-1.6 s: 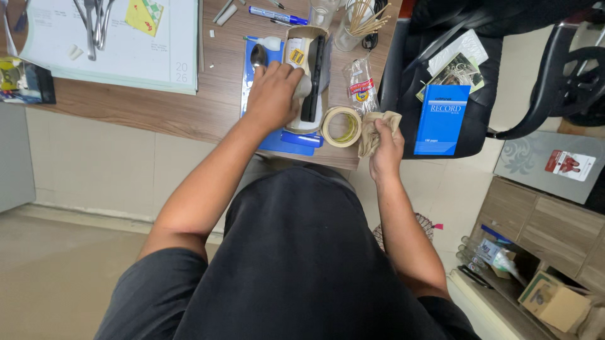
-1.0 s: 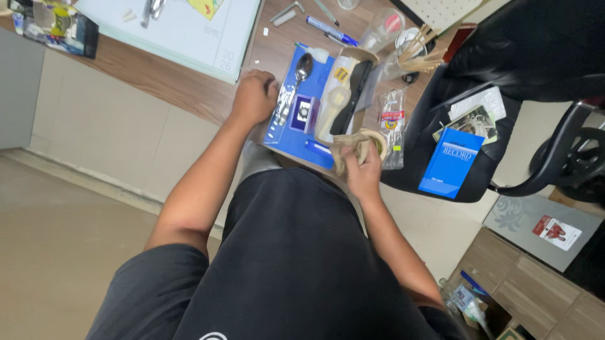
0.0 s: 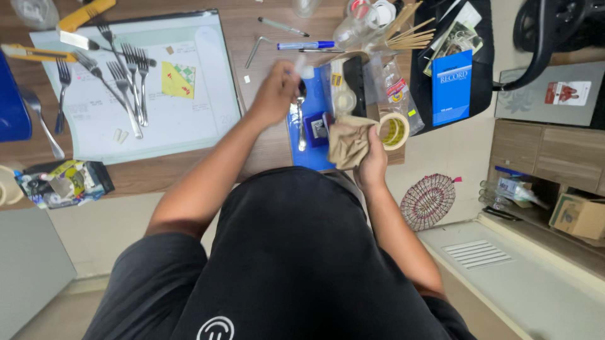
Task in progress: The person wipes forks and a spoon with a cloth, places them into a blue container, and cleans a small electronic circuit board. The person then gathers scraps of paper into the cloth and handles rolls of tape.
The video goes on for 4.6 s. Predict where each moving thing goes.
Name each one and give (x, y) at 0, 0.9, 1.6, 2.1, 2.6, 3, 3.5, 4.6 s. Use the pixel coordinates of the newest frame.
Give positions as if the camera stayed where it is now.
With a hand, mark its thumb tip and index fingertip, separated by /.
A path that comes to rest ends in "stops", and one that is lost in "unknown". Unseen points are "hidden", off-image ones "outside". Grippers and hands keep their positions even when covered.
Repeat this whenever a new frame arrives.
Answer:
beige cloth: (349, 141) (441, 157) (398, 149) (350, 184) (409, 170) (403, 144) (352, 150) (358, 141)
short translucent tube: (299, 66) (400, 162) (363, 166) (338, 168) (346, 134) hidden hidden hidden
metal Allen key: (254, 50) (254, 50) (254, 50) (254, 50) (254, 50) (254, 50) (265, 54) (353, 156)
left hand: (298, 79)/(295, 75) (406, 176)/(403, 178) (394, 175)/(385, 180) (346, 181)/(348, 174) (360, 139)/(357, 136) (366, 154)/(362, 148) (269, 75)/(255, 64) (361, 180)/(355, 181)
right hand: (375, 128)/(356, 122) (454, 148)/(435, 159) (399, 151)/(386, 145) (349, 168)/(334, 168) (420, 155)/(407, 163) (402, 141)/(392, 142) (357, 151)/(350, 141) (365, 132)/(352, 138)

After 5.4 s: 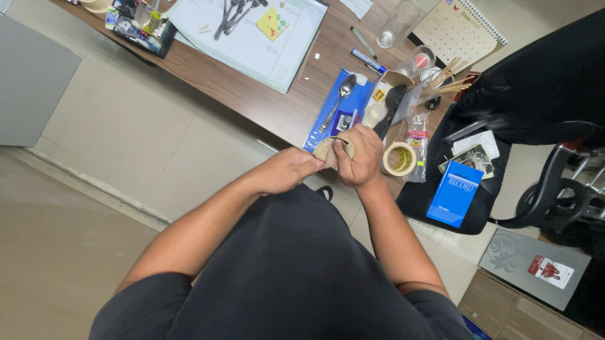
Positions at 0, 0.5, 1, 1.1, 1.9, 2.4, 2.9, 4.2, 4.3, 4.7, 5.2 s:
beige cloth: (330, 149) (285, 114) (230, 151) (225, 158) (265, 165) (345, 174) (367, 185) (344, 138) (337, 128) (318, 113) (334, 92)
metal Allen key: (301, 125) (258, 123) (234, 129) hidden hidden hidden (347, 140) hidden hidden hidden hidden
left hand: (322, 162)/(305, 179) (232, 134)/(228, 153) (213, 129)/(219, 122) (218, 139)/(221, 136) (269, 147)/(258, 158) (351, 154)/(350, 155) (344, 129)/(342, 129) (301, 97)/(302, 95) (288, 83)/(289, 82) (293, 64)/(289, 63) (311, 79)/(309, 78)
right hand: (336, 140)/(339, 139) (312, 105)/(294, 100) (232, 137)/(234, 150) (222, 141)/(228, 152) (279, 147)/(271, 151) (358, 154)/(348, 156) (374, 170)/(363, 174) (350, 142)/(344, 133) (342, 132)/(337, 124) (323, 116)/(320, 109) (342, 94)/(340, 86)

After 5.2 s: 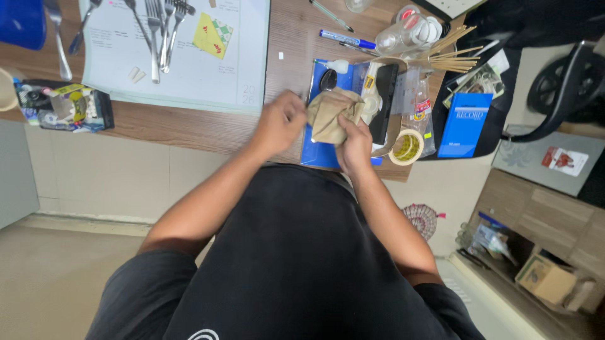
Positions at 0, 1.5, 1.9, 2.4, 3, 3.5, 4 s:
beige cloth: (332, 114) (263, 189) (256, 206) (338, 206) (379, 183) (361, 199) (348, 201)
left hand: (302, 112)/(299, 111) (240, 185)/(245, 184) (250, 189)/(240, 196) (270, 128)/(267, 143) (345, 125)/(344, 131) (286, 148)/(291, 155) (309, 165)/(307, 164)
right hand: (342, 116)/(335, 103) (264, 178)/(258, 177) (255, 199)/(252, 196) (347, 198)/(341, 190) (381, 173)/(378, 169) (360, 202)/(354, 194) (353, 200)/(345, 190)

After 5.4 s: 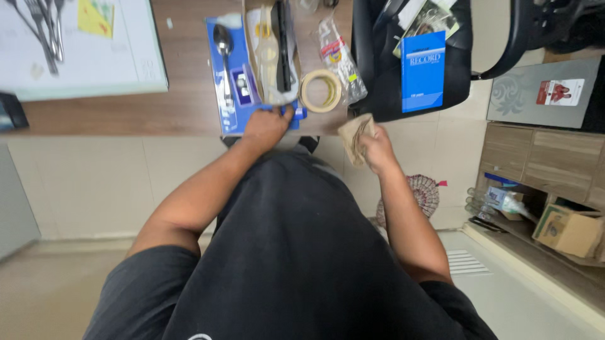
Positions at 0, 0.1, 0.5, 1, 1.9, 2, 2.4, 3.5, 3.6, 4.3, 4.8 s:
beige cloth: (356, 137) (361, 133) (373, 89) (348, 94) (298, 80) (282, 90) (228, 147) (202, 216) (211, 209) (297, 121) (343, 104)
wide masking tape roll: (320, 91) (320, 91) (320, 91) (332, 85) (291, 105) (276, 107) (234, 152) (209, 194) (214, 191) (282, 131) (316, 129)
left hand: (280, 121)/(286, 107) (287, 123)/(285, 110) (299, 129)/(293, 126) (292, 138)/(287, 137) (254, 78)/(271, 92) (227, 90)/(245, 104) (179, 161)/(196, 166) (141, 206)/(163, 204) (151, 199)/(171, 197) (229, 121)/(248, 128) (271, 116)/(293, 127)
right hand: (359, 143)/(351, 131) (365, 135)/(356, 124) (372, 96)/(368, 94) (332, 104)/(334, 81) (285, 77)/(270, 90) (271, 86)/(255, 106) (214, 138)/(206, 150) (189, 219)/(177, 205) (197, 212)/(184, 199) (288, 118)/(278, 131) (338, 101)/(319, 112)

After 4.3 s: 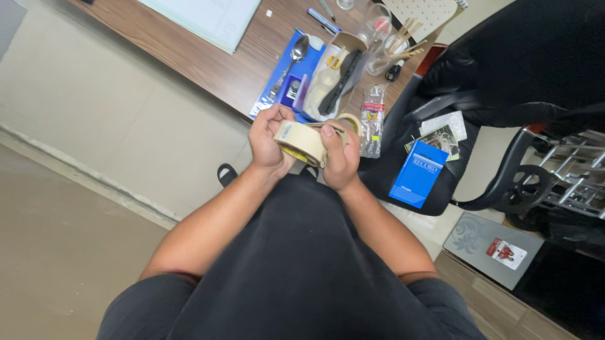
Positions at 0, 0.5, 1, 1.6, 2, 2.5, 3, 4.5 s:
beige cloth: (331, 134) (363, 147) (357, 155) (371, 145) (365, 126) (379, 129) (356, 145) (312, 152)
wide masking tape roll: (301, 144) (320, 161) (326, 184) (332, 125) (333, 111) (343, 115) (352, 119) (347, 122)
clear plastic packet with red label: (372, 119) (372, 119) (372, 119) (372, 119) (372, 119) (352, 103) (353, 94) (334, 135)
left hand: (276, 107)/(287, 120) (308, 123)/(319, 141) (329, 156)/(329, 163) (331, 133)/(333, 124) (331, 103)/(339, 76) (331, 117)/(347, 95) (362, 119)/(366, 84) (290, 103)/(283, 88)
right hand: (328, 127)/(311, 134) (361, 142)/(342, 143) (375, 150)/(363, 144) (377, 132)/(371, 133) (362, 113)/(364, 117) (370, 122)/(370, 124) (350, 125)/(350, 124) (312, 149)/(301, 144)

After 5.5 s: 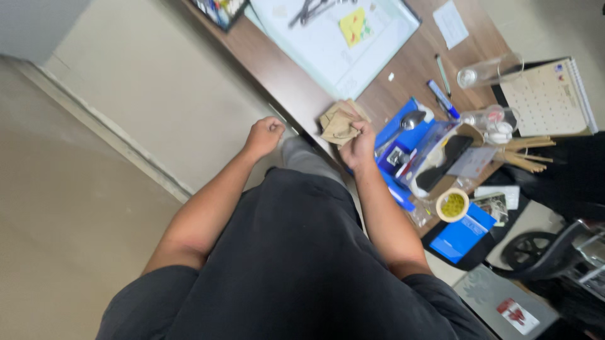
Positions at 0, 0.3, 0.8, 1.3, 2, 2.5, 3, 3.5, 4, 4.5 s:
beige cloth: (340, 123) (327, 95) (331, 97) (340, 62) (392, 141) (453, 184) (399, 169) (374, 166) (347, 131) (349, 141)
metal fork: hidden hidden outside (332, 59) (355, 128) (412, 145) (413, 156) (399, 116) (369, 117) (378, 110)
left hand: (282, 125)/(281, 128) (285, 50)/(279, 57) (301, 6)/outside (308, 60)/(305, 61) (343, 124)/(336, 127) (383, 149)/(375, 156) (403, 160)/(395, 162) (421, 78)/(408, 86) (378, 108)/(372, 111) (386, 101)/(375, 106)
right hand: (355, 121)/(342, 103) (331, 95)/(328, 90) (334, 97)/(336, 92) (359, 74)/(354, 56) (413, 139)/(397, 136) (483, 196)/(474, 180) (429, 162)/(403, 161) (399, 147)/(370, 157) (371, 125)/(348, 122) (361, 134)/(346, 131)

